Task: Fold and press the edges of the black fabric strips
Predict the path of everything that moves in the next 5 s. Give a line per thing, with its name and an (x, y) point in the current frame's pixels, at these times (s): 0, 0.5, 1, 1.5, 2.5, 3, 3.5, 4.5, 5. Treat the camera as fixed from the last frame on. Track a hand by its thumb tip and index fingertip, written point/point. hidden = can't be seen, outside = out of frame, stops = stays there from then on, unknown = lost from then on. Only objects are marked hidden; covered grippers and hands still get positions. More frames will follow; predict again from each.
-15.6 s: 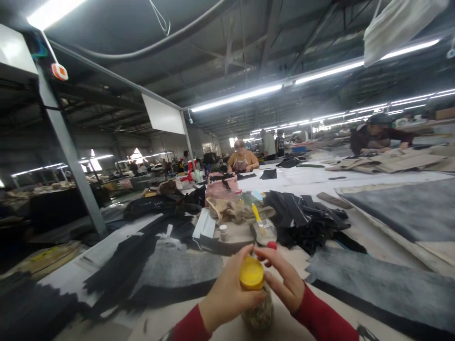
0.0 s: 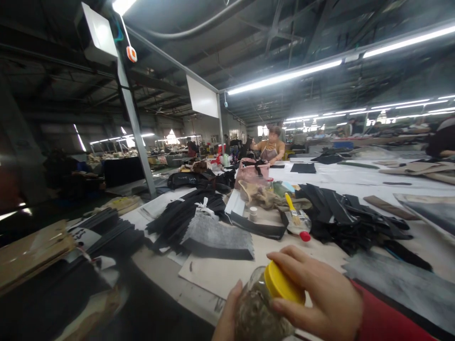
glass jar with yellow lid: (267, 303) (306, 227) (258, 181) (253, 196) (258, 198) stops
stack of gray-and-black fabric strips: (405, 289) (405, 289) (405, 289) (405, 289) (452, 309) outside (423, 336) stops
left hand: (247, 277)/(277, 290) (291, 285)/(297, 289) (294, 283)/(298, 289) (292, 281)/(298, 289) (311, 282)/(311, 291) (319, 280)/(323, 288) (317, 274)/(321, 282) (317, 279)/(323, 284) (235, 297)/(244, 296)
right hand: (275, 307)/(266, 261) (300, 213)/(303, 192) (252, 178)/(258, 165) (250, 193)/(255, 189) (452, 331)/(424, 309) outside (343, 256)/(340, 246) unknown

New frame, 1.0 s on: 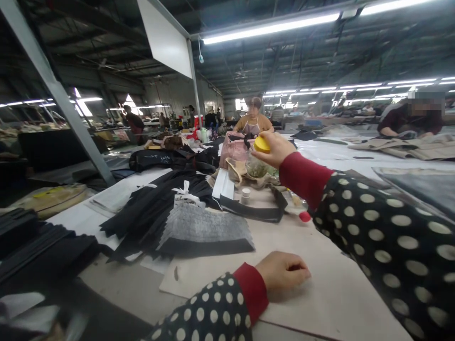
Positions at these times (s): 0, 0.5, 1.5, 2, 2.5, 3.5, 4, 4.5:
glass jar with yellow lid: (259, 159) (245, 177) (251, 179) stops
stack of gray-and-black fabric strips: (407, 260) (407, 260) (428, 269) (444, 303) (394, 288) stops
left hand: (308, 276)/(309, 279) (305, 275)/(309, 280) (325, 273)/(322, 280) (332, 269)/(333, 274) (328, 261)/(330, 267) (327, 265)/(331, 268) (247, 320)/(255, 311) (264, 309)/(270, 302)
right hand: (252, 154)/(259, 138) (241, 174)/(247, 168) (448, 296)/(416, 276) outside (350, 237)/(344, 226) unknown

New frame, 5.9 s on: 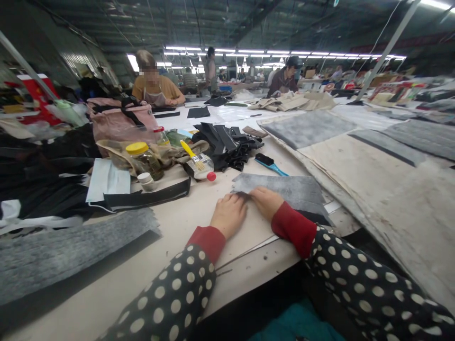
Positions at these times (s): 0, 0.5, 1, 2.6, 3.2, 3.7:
black fabric strip with gray interfacing: (288, 197) (297, 185) (312, 163) (219, 226) (232, 225) (236, 226)
left hand: (246, 207)/(246, 199) (245, 206)/(247, 197) (216, 197)/(221, 197) (189, 230)/(196, 213) (196, 231)/(200, 233) (148, 250)/(150, 244)

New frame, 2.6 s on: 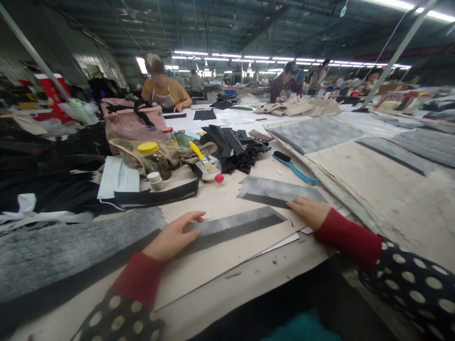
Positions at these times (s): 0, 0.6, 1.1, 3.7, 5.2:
black fabric strip with gray interfacing: (229, 228) (242, 228) (246, 228) (246, 228) hidden
left hand: (199, 231)/(206, 214) (206, 232)/(210, 234) (159, 248)/(161, 243) unknown
right hand: (297, 209)/(288, 207) (254, 233)/(249, 233) (249, 249)/(239, 242) (122, 310)/(108, 338) (270, 213)/(278, 214)

